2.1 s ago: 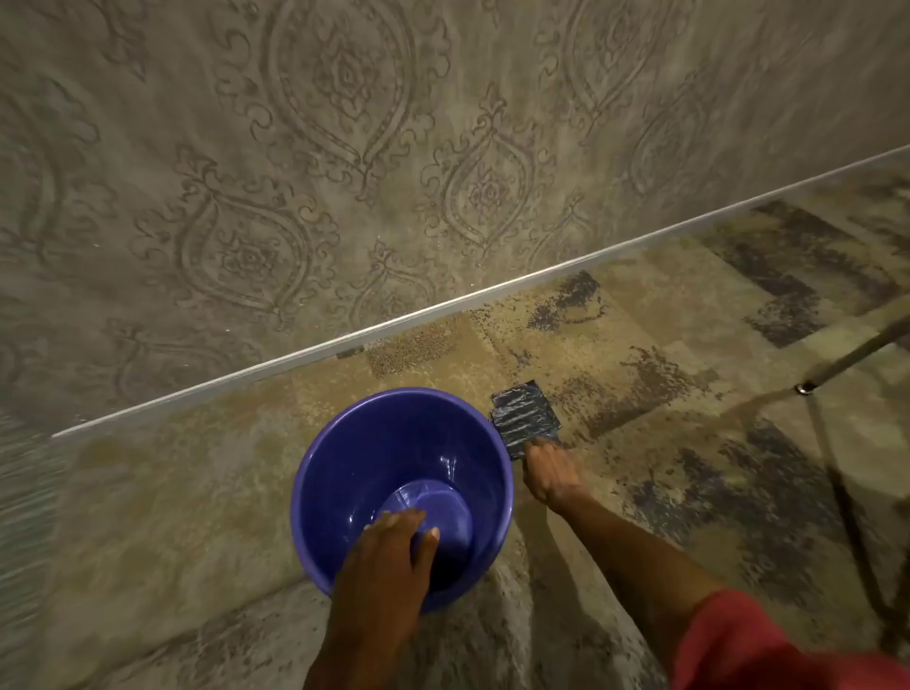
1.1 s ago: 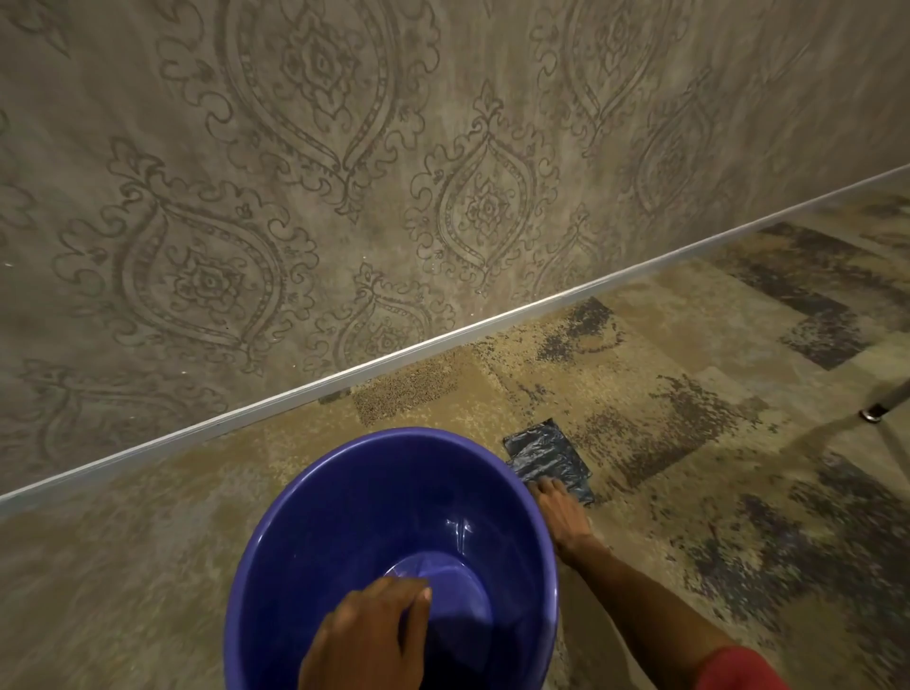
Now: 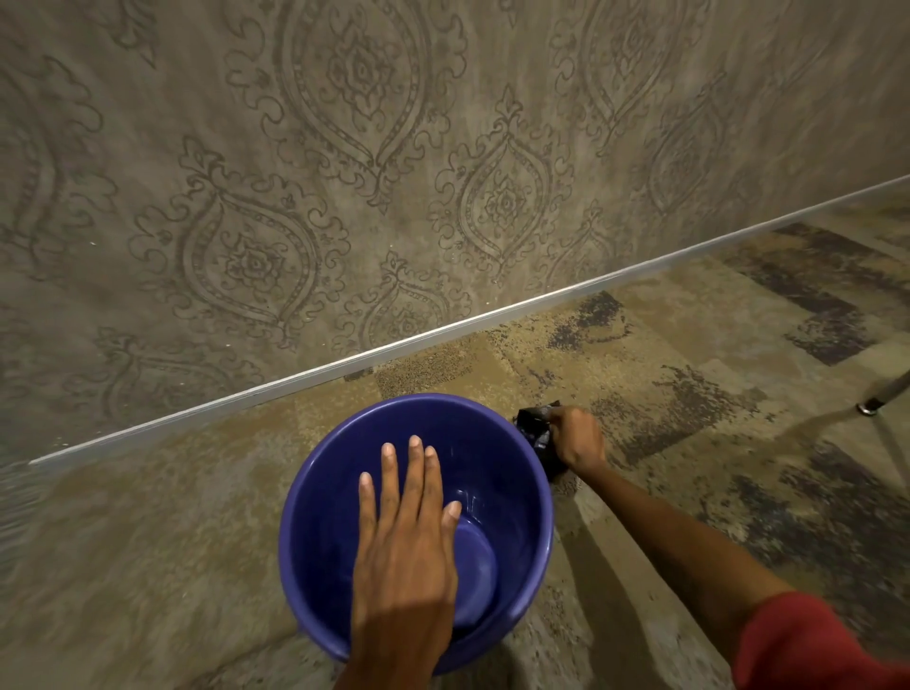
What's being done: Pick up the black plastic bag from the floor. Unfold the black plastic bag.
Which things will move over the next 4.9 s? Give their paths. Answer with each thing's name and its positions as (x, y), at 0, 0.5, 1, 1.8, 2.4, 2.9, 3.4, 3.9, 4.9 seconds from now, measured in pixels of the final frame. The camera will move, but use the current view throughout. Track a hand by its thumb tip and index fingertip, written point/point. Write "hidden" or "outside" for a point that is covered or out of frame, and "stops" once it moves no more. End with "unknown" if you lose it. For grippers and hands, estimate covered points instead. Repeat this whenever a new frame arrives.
black plastic bag: (540, 438) (556, 429) (574, 419) outside hidden hidden hidden hidden hidden
left hand: (451, 500)/(429, 453) (475, 505)/(449, 437) (500, 471)/(466, 417) outside unknown
right hand: (561, 428)/(550, 420) (580, 401)/(577, 409) (601, 374)/(596, 380) outside outside unknown

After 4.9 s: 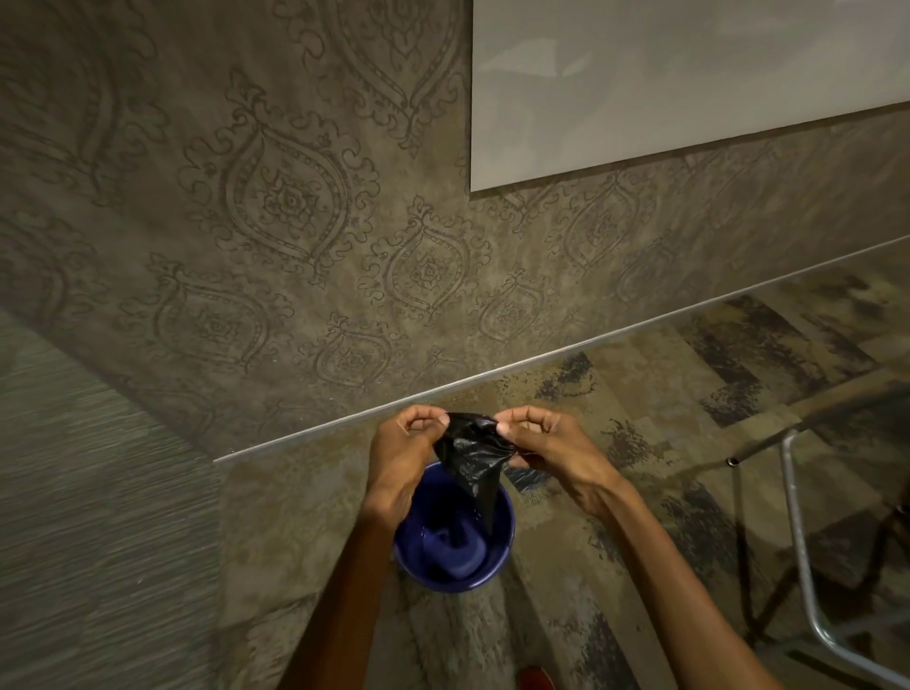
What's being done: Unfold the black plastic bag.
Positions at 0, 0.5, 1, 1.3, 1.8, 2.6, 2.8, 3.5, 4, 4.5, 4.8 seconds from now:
black plastic bag: (475, 452) (488, 471) (452, 469) (473, 465) (465, 459) (445, 486) (461, 471) (427, 491) (414, 507) (438, 501) (478, 487)
left hand: (444, 422)/(448, 418) (463, 493)/(465, 464) (396, 434)/(403, 408) (403, 479)/(416, 470) (442, 474)/(437, 460) (405, 441)/(410, 463) (445, 459)/(430, 454) (376, 493)/(395, 486) (388, 517)/(365, 456) (417, 527)/(398, 465) (431, 538)/(448, 509)
right hand: (498, 430)/(494, 424) (519, 429)/(509, 427) (467, 448)/(466, 448) (512, 419)/(500, 425) (492, 434)/(480, 436) (456, 450)/(449, 453) (476, 433)/(466, 438) (453, 494)/(462, 447) (466, 499)/(444, 500) (484, 505)/(482, 512) (524, 451)/(522, 444)

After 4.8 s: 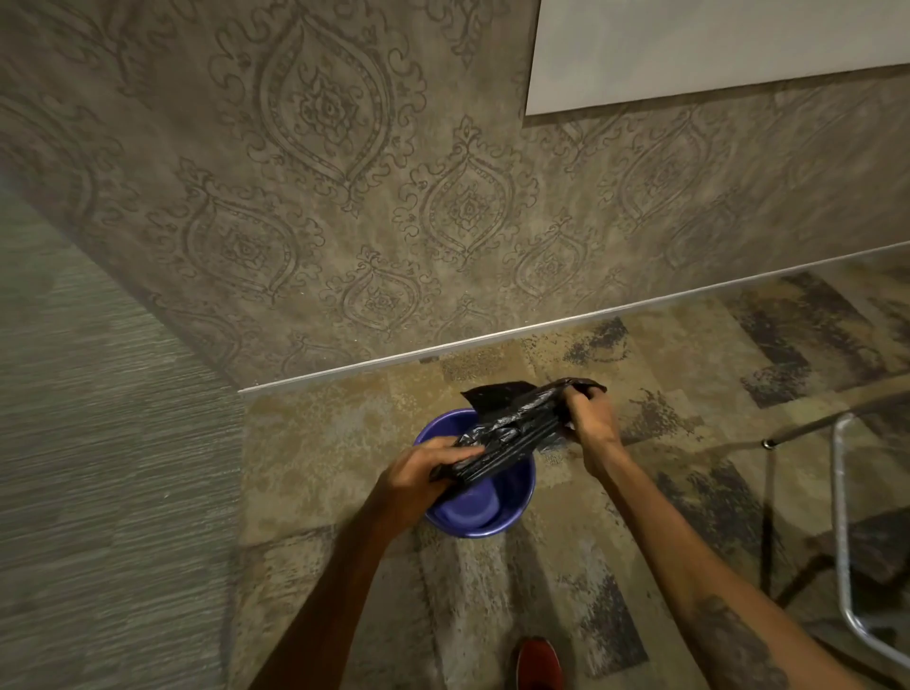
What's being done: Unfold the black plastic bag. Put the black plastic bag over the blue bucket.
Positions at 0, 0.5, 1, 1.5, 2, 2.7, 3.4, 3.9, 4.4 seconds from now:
black plastic bag: (512, 428) (471, 456) (464, 464) (456, 464) (462, 453) (463, 464) (477, 503) (473, 492) (479, 507)
left hand: (459, 473)/(479, 446) (385, 442)/(361, 409) (367, 467)/(380, 466) (412, 478)/(368, 435) (432, 481)/(386, 445) (438, 479)/(400, 445) (425, 522)/(402, 478) (425, 510)/(409, 473) (437, 529)/(416, 491)
right hand: (563, 396)/(561, 390) (546, 446)/(547, 422) (542, 457)/(529, 444) (520, 480)/(512, 443) (514, 446)/(512, 414) (509, 470)/(504, 429) (532, 495)/(531, 463) (533, 465)/(539, 452) (540, 488)/(540, 474)

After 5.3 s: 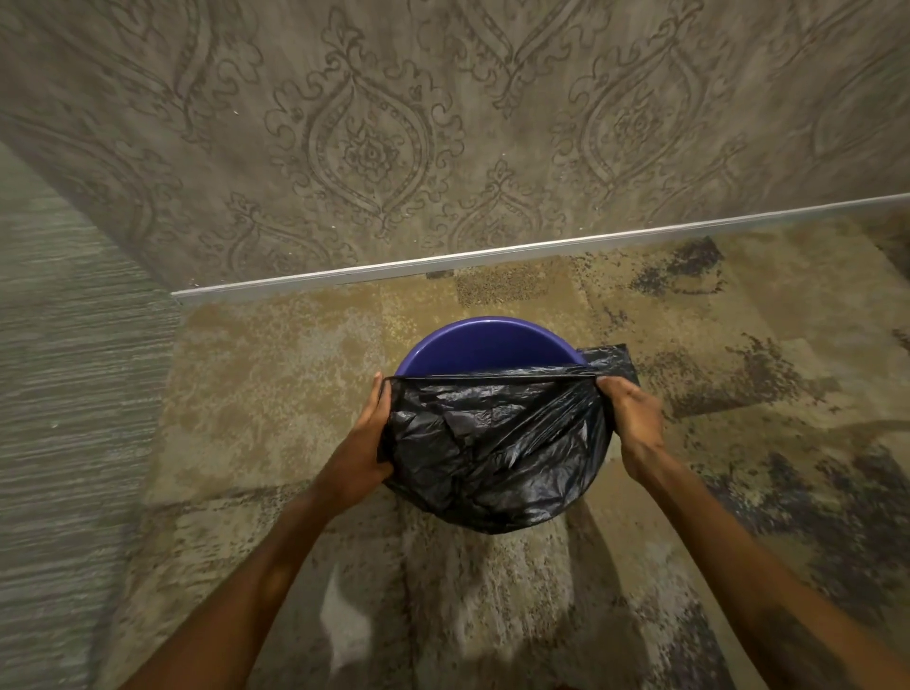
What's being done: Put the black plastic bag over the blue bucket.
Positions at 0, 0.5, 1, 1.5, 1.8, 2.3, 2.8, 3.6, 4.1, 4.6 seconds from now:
black plastic bag: (496, 447) (499, 445) (507, 444) (506, 448) (505, 437) (490, 437) (496, 428) (509, 430) (504, 427) (502, 422)
left hand: (406, 458)/(387, 375) (397, 441)/(402, 378) (410, 393)/(402, 365) (505, 453)/(487, 396) (529, 444)/(501, 379) (482, 414)/(480, 367) (454, 413)/(441, 386) (488, 419)/(487, 401) (448, 371)/(439, 346) (438, 370)/(431, 352)
right hand: (602, 382)/(588, 385) (606, 385)/(593, 381) (612, 381)/(603, 377) (612, 373)/(606, 372) (609, 384)/(614, 355) (486, 436)/(488, 398) (550, 379)/(552, 377) (566, 403)/(564, 412) (567, 376)/(569, 359) (579, 363)/(570, 354)

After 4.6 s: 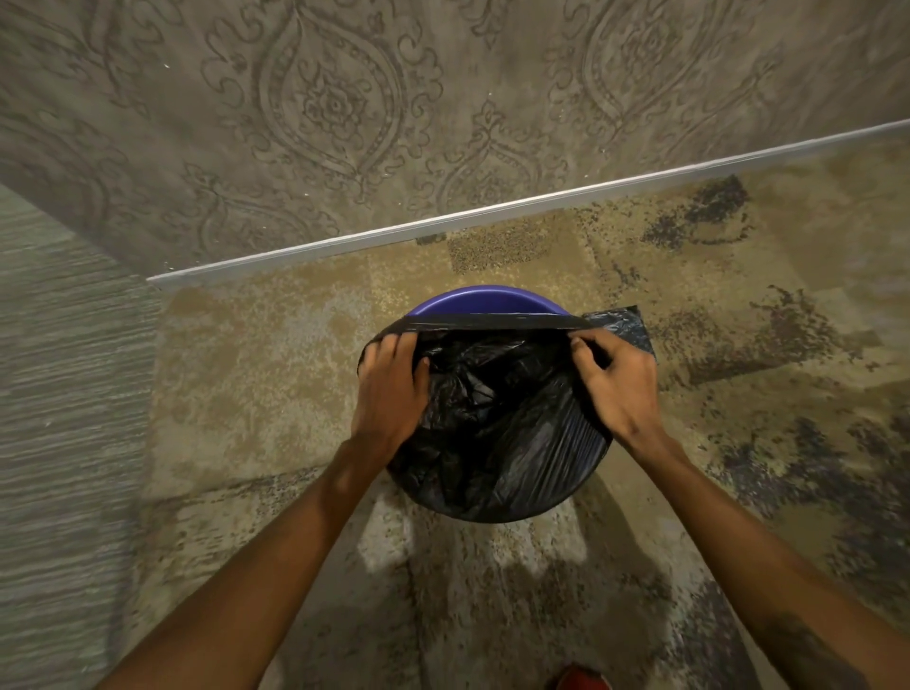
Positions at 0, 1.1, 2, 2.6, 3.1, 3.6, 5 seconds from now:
left hand: (420, 359)/(412, 338) (426, 322)/(424, 299) (423, 300)/(427, 308) (425, 304)/(421, 311) (429, 295)/(423, 306) (426, 315)/(427, 327) (376, 385)/(379, 376)
right hand: (579, 344)/(569, 333) (575, 329)/(570, 330) (573, 313)/(569, 332) (563, 307)/(560, 315) (563, 299)/(564, 313) (560, 314)/(579, 334) (607, 422)/(593, 430)

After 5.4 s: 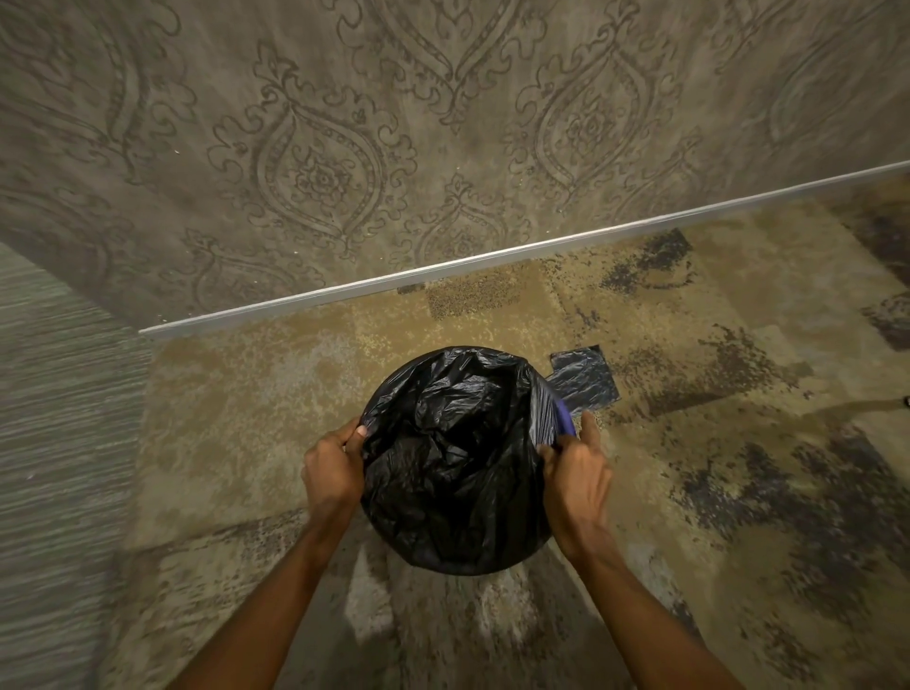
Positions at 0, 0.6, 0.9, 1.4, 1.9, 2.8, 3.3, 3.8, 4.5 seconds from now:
left hand: (360, 424)/(362, 414) (358, 427)/(364, 414) (355, 425)/(364, 417) (354, 428)/(355, 414) (348, 429)/(359, 427) (405, 501)/(413, 509) (410, 516)/(416, 519) (439, 544)/(426, 536) (393, 534)/(383, 514)
right hand: (547, 449)/(553, 466) (569, 426)/(573, 436) (576, 433)/(576, 446) (571, 449)/(560, 460) (588, 452)/(572, 456) (554, 482)/(564, 490) (519, 519)/(525, 514) (503, 527)/(524, 518) (534, 537)/(525, 526)

